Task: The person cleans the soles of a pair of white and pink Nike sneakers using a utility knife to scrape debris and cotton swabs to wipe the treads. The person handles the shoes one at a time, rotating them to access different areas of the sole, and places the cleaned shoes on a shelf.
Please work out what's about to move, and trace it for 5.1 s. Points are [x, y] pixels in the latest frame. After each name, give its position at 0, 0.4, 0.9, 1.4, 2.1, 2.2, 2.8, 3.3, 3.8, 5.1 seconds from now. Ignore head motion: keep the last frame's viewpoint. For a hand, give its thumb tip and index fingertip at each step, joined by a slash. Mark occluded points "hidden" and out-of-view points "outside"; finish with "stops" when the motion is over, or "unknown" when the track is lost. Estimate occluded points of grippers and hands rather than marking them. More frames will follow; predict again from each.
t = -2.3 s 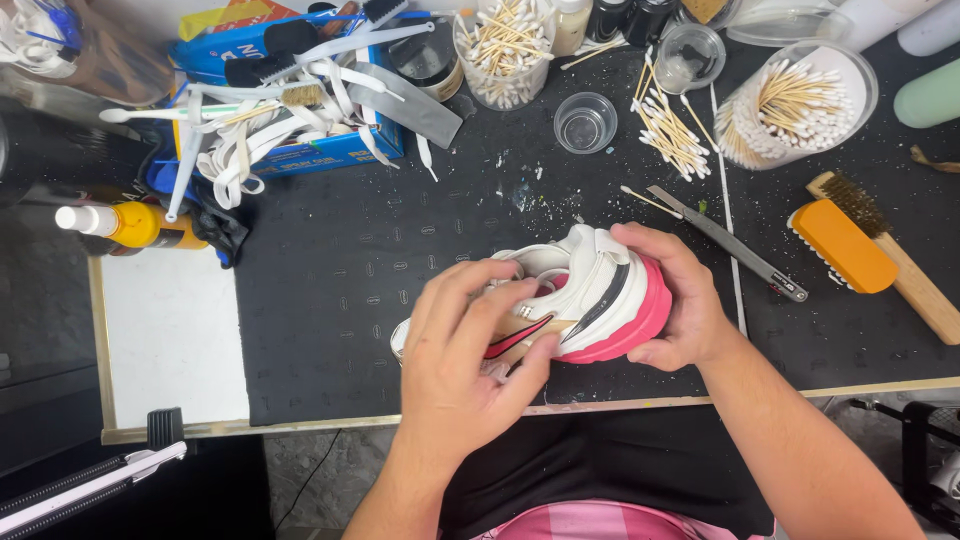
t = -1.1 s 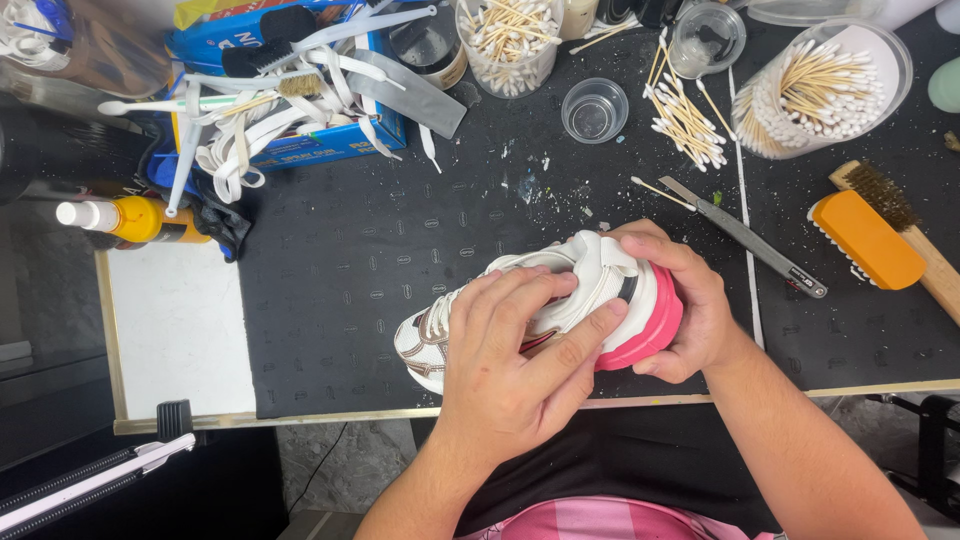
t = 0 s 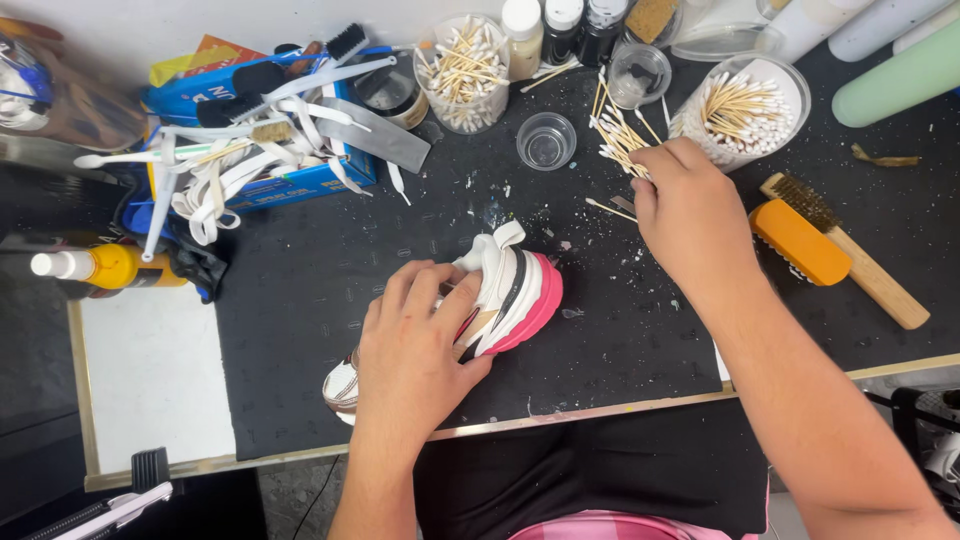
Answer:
gray utility knife: [682, 251] [682, 251] [682, 251] [682, 251] [682, 251] [682, 251] [682, 251] [663, 242] [616, 294] [565, 288]
wooden cotton swab: hidden [638, 171] [555, 143] [559, 292] [536, 301] [538, 299] [574, 287] [578, 300] [578, 300] hidden
left hand: [481, 358]/[478, 276] [477, 355]/[473, 278] [478, 361]/[473, 278] [476, 359]/[471, 277] [476, 361]/[469, 277] [476, 361]/[469, 277] [478, 356]/[468, 274] [485, 338]/[470, 273] stops
right hand: [639, 186]/[636, 161] [634, 167]/[636, 159] [552, 143]/[558, 138] [559, 293]/[555, 280] [534, 301]/[530, 288] [535, 300]/[531, 287] [568, 287]/[565, 278] [655, 249]/[659, 231] [599, 297]/[602, 273] [550, 300]/[546, 273]

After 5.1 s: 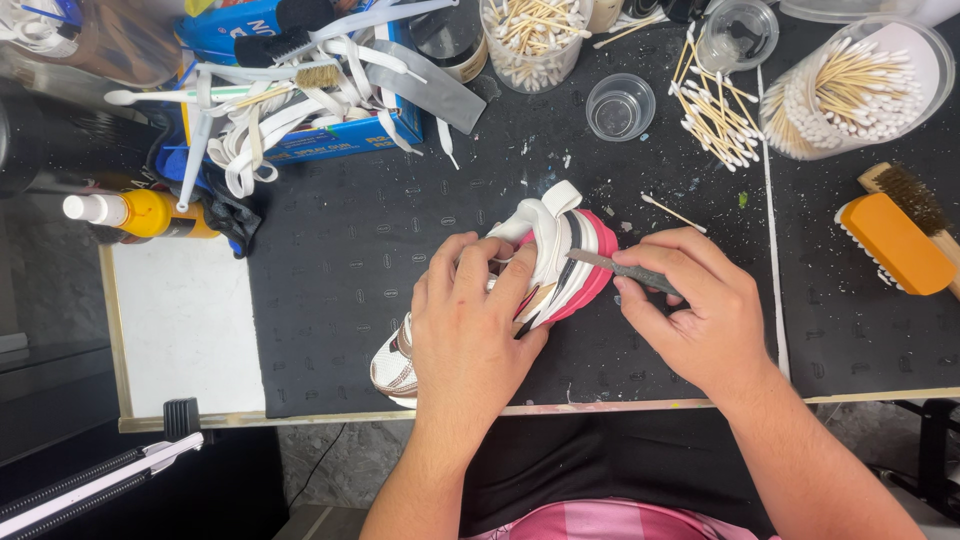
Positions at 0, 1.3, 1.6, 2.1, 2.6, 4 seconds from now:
gray utility knife: [642, 276] [631, 303] stops
right hand: [619, 287]/[621, 256] [588, 293]/[583, 258] [587, 292]/[579, 259] [594, 282]/[586, 252] [595, 299]/[586, 258] [596, 297]/[591, 272]

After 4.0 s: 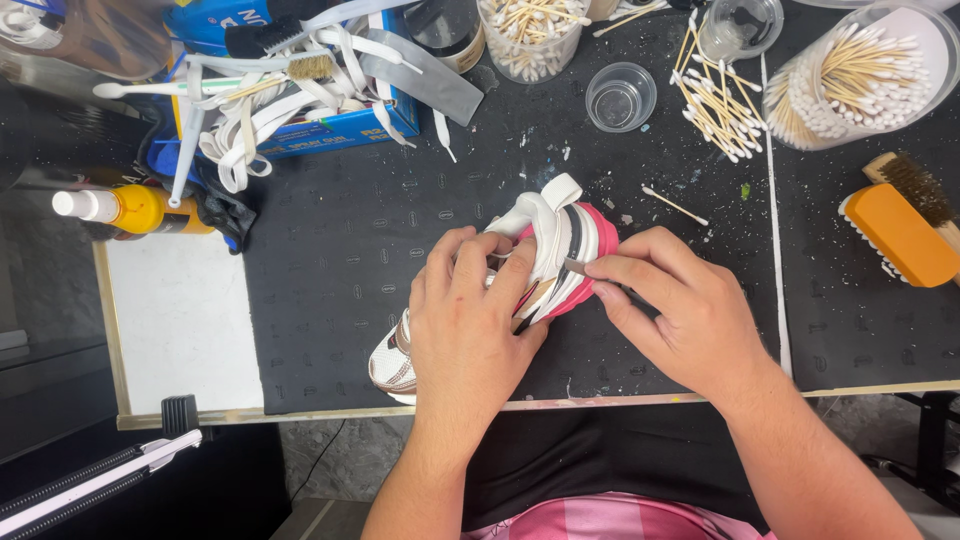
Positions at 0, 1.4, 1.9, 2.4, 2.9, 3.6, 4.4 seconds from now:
gray utility knife: [634, 295] [649, 273] [649, 273] [647, 277] [644, 280] [638, 290] [637, 292]
right hand: [596, 290]/[591, 265] [614, 267]/[601, 248] [616, 266]/[604, 248] [612, 271]/[600, 252] [609, 272]/[596, 253] [604, 286]/[602, 266] [607, 282]/[606, 262]

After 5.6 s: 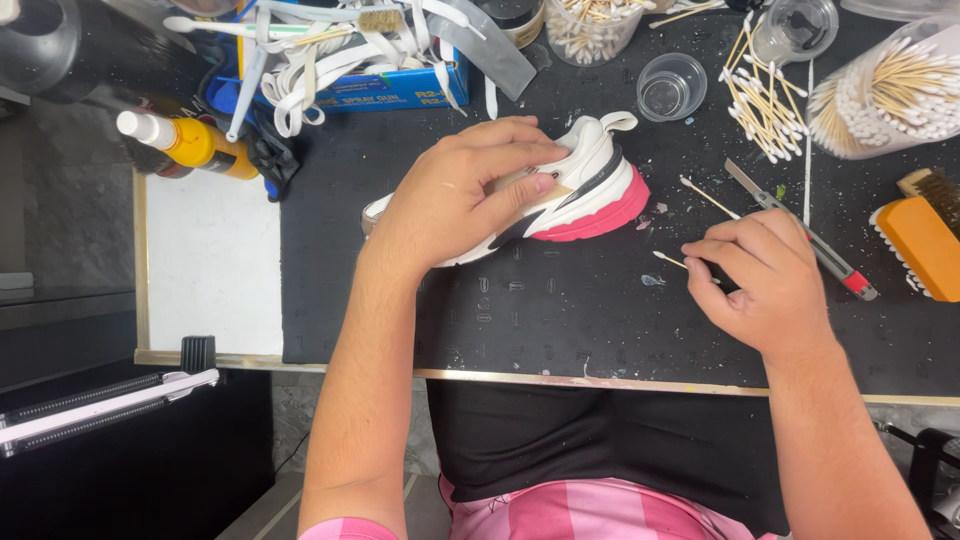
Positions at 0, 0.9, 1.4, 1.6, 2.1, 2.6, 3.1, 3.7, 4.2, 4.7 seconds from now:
white and pink Nike sneaker: [510, 198] [510, 213] [487, 224] [501, 229] [485, 215] [482, 241] [545, 237] [545, 222] [498, 213] [489, 205]
gray utility knife: [804, 233] [823, 221] [825, 188] [831, 192] [812, 204] [804, 209] [812, 226] stops
left hand: [549, 190]/[559, 157] [469, 261]/[462, 185] [433, 250]/[411, 190] [413, 258]/[400, 205] [343, 193]/[350, 180] [373, 176]/[350, 140] [619, 166]/[584, 85] [586, 291]/[528, 125] [544, 278]/[572, 128] [537, 281]/[540, 119]
right hand: [697, 256]/[697, 249] [798, 208]/[812, 200] [825, 213]/[839, 176] [829, 217]/[840, 174] [810, 222]/[803, 176] [815, 228]/[805, 185] [568, 338]/[574, 222] [534, 342]/[523, 310] [749, 155]/[765, 138] [746, 132]/[749, 129]

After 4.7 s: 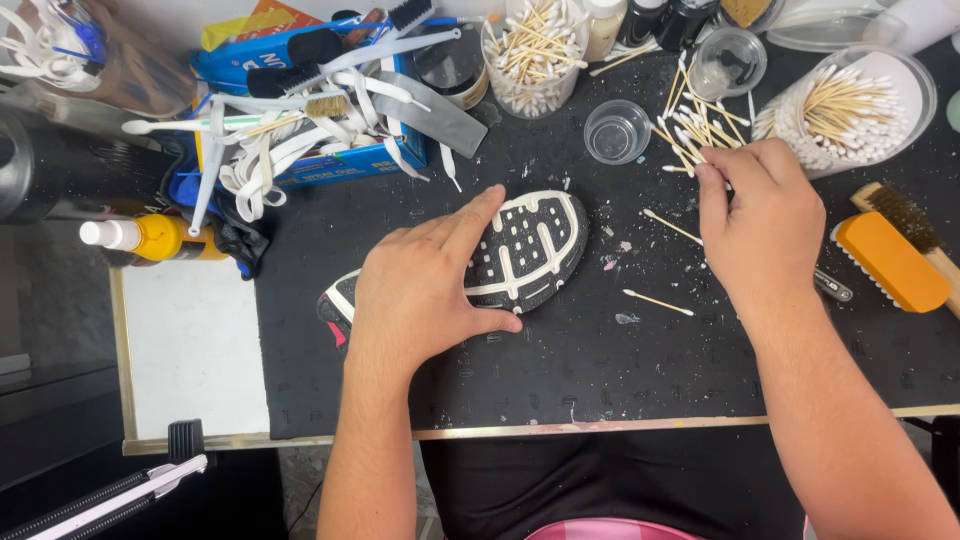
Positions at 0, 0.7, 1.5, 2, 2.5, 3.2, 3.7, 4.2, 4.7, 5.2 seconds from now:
white and pink Nike sneaker: [454, 270] [450, 275] [455, 288] [457, 294] [461, 297] [454, 287] [473, 310] [495, 287] [508, 301] [481, 294]
wooden cotton swab: [696, 170] [639, 140] [617, 233] [567, 295] [565, 293] [556, 270] [619, 271] [678, 254] [681, 250] [669, 271]
left hand: [511, 337]/[495, 186] [508, 337]/[482, 202] [474, 294]/[440, 255] [525, 297]/[484, 227] [521, 317]/[484, 232] [510, 306]/[470, 214] [458, 377]/[375, 289] [473, 351]/[473, 370] [483, 356]/[485, 378] [452, 335]/[435, 300]
right hand: [701, 172]/[703, 169] [637, 146]/[647, 145] [620, 236]/[622, 229] [569, 304]/[570, 296] [567, 303]/[570, 299] [560, 279]/[568, 279] [626, 276]/[618, 281] [687, 253]/[673, 260] [690, 251]/[672, 263] [672, 277]/[660, 276]

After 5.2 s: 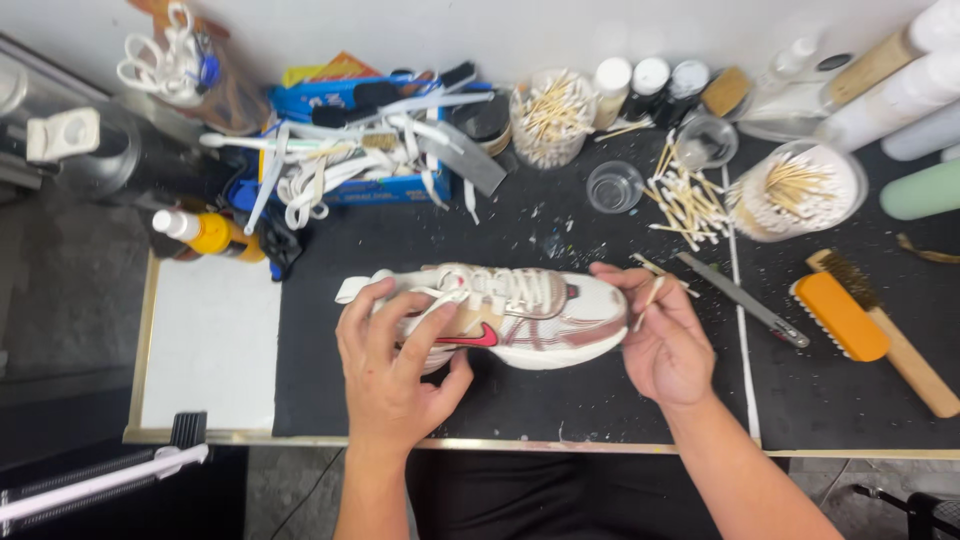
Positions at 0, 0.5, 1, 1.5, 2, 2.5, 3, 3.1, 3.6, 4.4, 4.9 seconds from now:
wooden cotton swab: [648, 305] [631, 301] [604, 288] [619, 255] [620, 209] [582, 304] [575, 314] [574, 323] [571, 327] [591, 289] [587, 282]
left hand: [459, 353]/[451, 315] [467, 365]/[462, 278] [478, 305]/[456, 256] [540, 374]/[505, 268] [539, 364]/[492, 257] [536, 362]/[489, 255] [537, 363]/[488, 254] [537, 364]/[489, 253] [537, 366]/[488, 254] [538, 363]/[494, 266] [538, 362]/[493, 267]
right hand: [651, 309]/[640, 308] [639, 303]/[626, 306] [606, 295]/[601, 294] [616, 266]/[620, 269] [616, 209]/[622, 205] [583, 308]/[584, 298] [571, 319]/[574, 303] [572, 331]/[573, 303] [573, 331]/[570, 319] [592, 299]/[588, 288] [592, 291]/[585, 278]

